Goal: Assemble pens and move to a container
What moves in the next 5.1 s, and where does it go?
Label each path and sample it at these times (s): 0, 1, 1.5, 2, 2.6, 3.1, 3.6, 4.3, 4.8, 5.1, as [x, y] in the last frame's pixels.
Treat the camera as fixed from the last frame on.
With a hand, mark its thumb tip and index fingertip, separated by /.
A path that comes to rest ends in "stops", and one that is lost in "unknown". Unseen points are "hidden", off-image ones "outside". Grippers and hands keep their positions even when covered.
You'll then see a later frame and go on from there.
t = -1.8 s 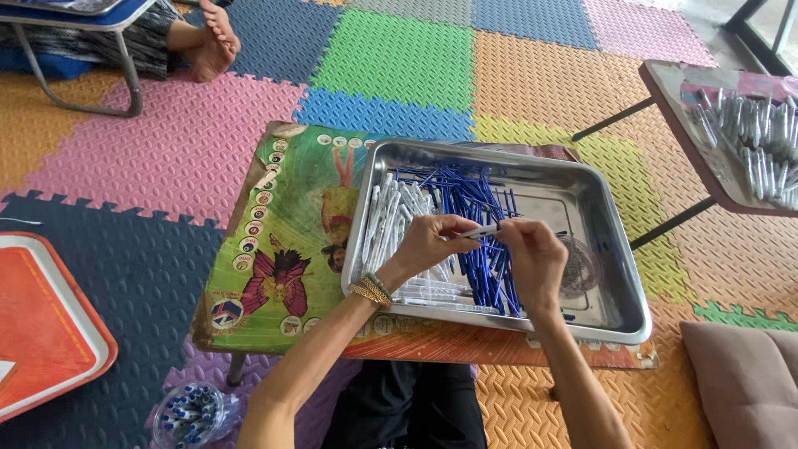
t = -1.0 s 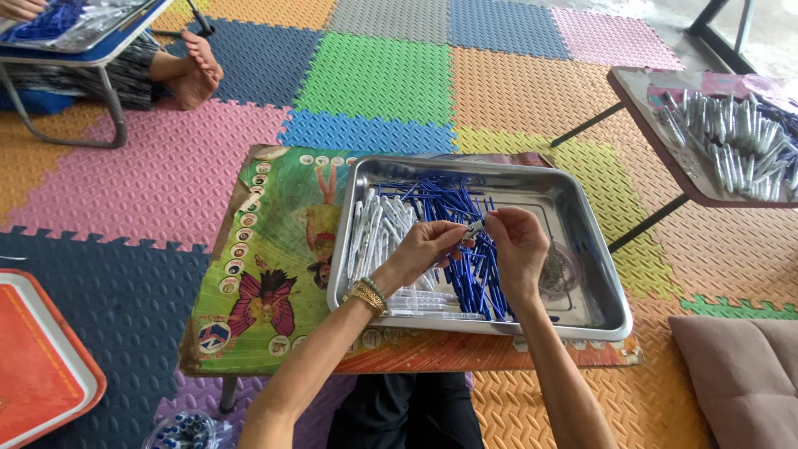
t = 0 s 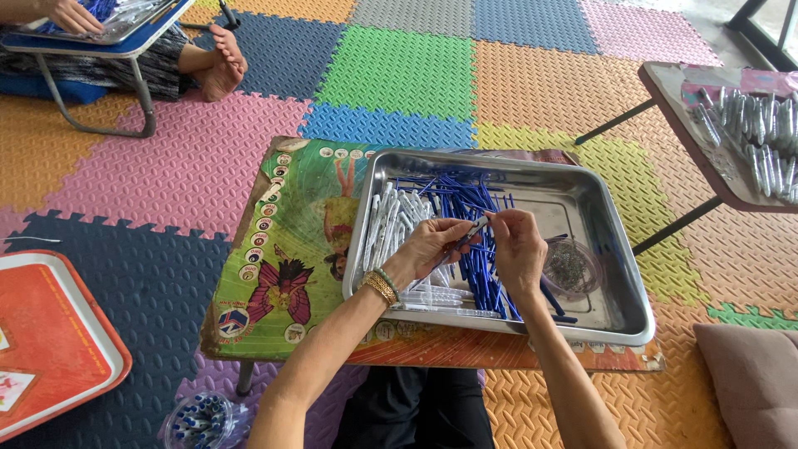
clear pen with blue insert: [464, 238] [149, 407] hidden hidden hidden hidden hidden hidden hidden hidden
thin blue ink refill: hidden hidden hidden hidden [488, 215] [470, 201] [473, 208] [472, 207] [440, 179] [419, 170]
left hand: [469, 224]/[474, 223] [148, 391]/[114, 387] [216, 406]/[206, 405] [248, 321]/[245, 302] [501, 222]/[498, 221] [481, 207]/[482, 201] [464, 193]/[468, 193] [472, 199]/[476, 201] [442, 177]/[449, 169] [417, 165]/[420, 154]
right hand: [496, 219]/[500, 210] [500, 262]/[495, 252] [471, 253]/[471, 251] [517, 258]/[519, 264] [548, 245]/[548, 237] [557, 244]/[563, 241] [511, 246]/[516, 240] [497, 239]/[499, 232] [466, 232]/[472, 231] [444, 254]/[446, 245]

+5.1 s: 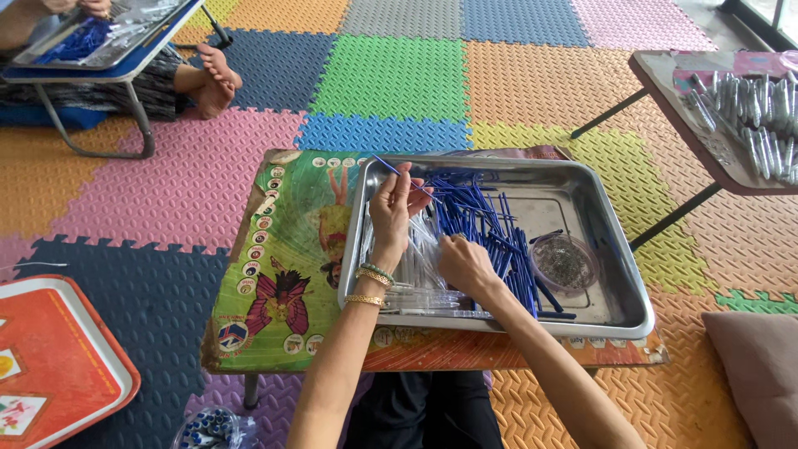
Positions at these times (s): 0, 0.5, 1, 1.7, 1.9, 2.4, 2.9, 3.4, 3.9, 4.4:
clear pen barrel: hidden [457, 228] [461, 230] [457, 207] [449, 202] [432, 190] [429, 193] [453, 215] stops
left hand: [404, 173]/[407, 162] [393, 170]/[394, 157] [388, 171]/[389, 154] [466, 215]/[468, 188] [457, 203]/[455, 179] [442, 192]/[440, 179] [432, 187]/[441, 179] [478, 228]/[476, 210] [475, 227]/[474, 223] [472, 221]/[473, 223]
right hand: [439, 259]/[441, 250] [486, 258]/[482, 250] [484, 261]/[483, 251] [469, 258]/[466, 246] [502, 249]/[499, 238] [574, 264]/[571, 256] [509, 247]/[505, 241] [489, 234]/[480, 226] [496, 237]/[499, 221] [491, 239]/[494, 222]

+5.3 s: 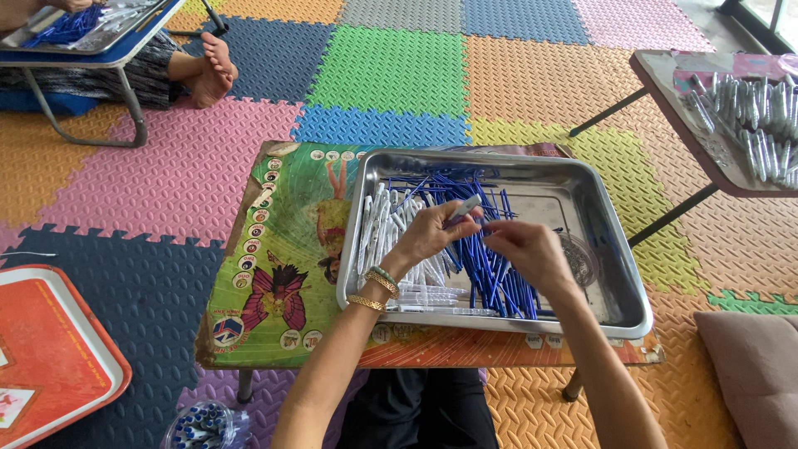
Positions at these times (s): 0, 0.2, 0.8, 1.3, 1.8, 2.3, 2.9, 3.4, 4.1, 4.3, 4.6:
clear pen barrel: [456, 213] [463, 217] [465, 224] [470, 226] [471, 224] [470, 224] [477, 227] [476, 225] [144, 305] [82, 400] [299, 333]
blue pen plunger: [489, 228] [540, 198] [521, 210] [513, 215] [510, 212] hidden hidden hidden hidden hidden hidden
left hand: [477, 227]/[479, 217] [476, 225]/[482, 209] [479, 236]/[483, 219] [481, 237]/[484, 220] [482, 237]/[484, 220] [484, 233]/[485, 216] [479, 222]/[489, 217] [477, 221]/[488, 218] [146, 267]/[141, 242] [51, 368]/[61, 353] [303, 331]/[324, 322]
right hand: [491, 238]/[486, 223] [536, 201]/[548, 184] [518, 209]/[518, 202] [527, 210]/[519, 197] [521, 204]/[530, 195] [504, 213]/[506, 213] [508, 203]/[512, 204] [506, 213]/[505, 213] [572, 256]/[567, 250] [559, 260]/[556, 253] [501, 268]/[495, 253]

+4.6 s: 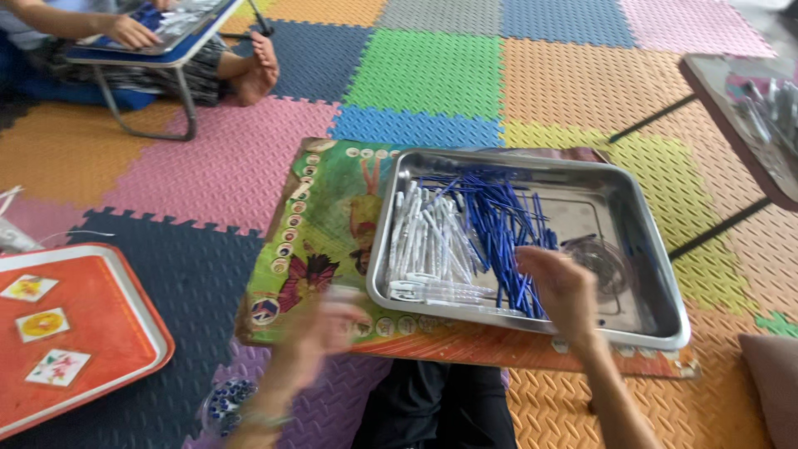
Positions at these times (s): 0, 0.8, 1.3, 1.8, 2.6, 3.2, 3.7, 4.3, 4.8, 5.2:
clear pen barrel: [327, 318] [435, 322] [438, 319] [444, 326] [469, 303] [495, 280] [457, 245] [480, 235] [485, 259] [484, 268]
steel tray of pen parts: [526, 243] [526, 243] [526, 243] [526, 243] [526, 243] [526, 243] [523, 244] [506, 245] stops
left hand: [331, 317]/[351, 310] [447, 296]/[462, 293] [448, 293]/[466, 301] [460, 302]/[474, 309] [481, 291]/[494, 289] [502, 279]/[510, 270] [469, 234]/[476, 228] [484, 232]/[492, 223] [485, 259]/[494, 250] [487, 264]/[495, 264]
right hand: [526, 269]/[520, 254] [469, 286]/[461, 274] [476, 280]/[471, 270] [487, 290]/[484, 289] [508, 272]/[509, 276] [526, 262]/[521, 268] [443, 328]/[455, 309] [429, 335]/[441, 313] [518, 245]/[519, 243] [516, 257]/[514, 258]

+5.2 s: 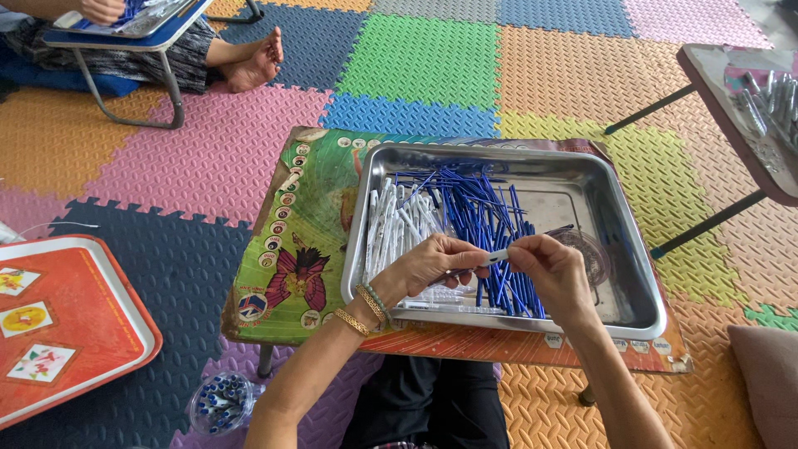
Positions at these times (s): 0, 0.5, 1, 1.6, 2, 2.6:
clear pen barrel: [480, 261] [370, 247] [160, 374] hidden hidden hidden
left hand: [483, 257]/[491, 256] [380, 254]/[403, 237] [148, 352]/[109, 337] [230, 403]/[230, 403] [255, 311]/[256, 299] [492, 230]/[482, 231]
right hand: [513, 249]/[510, 251] [522, 264]/[516, 266] [535, 271]/[532, 270] [505, 283]/[503, 278] [483, 284]/[496, 277] [523, 272]/[527, 262]

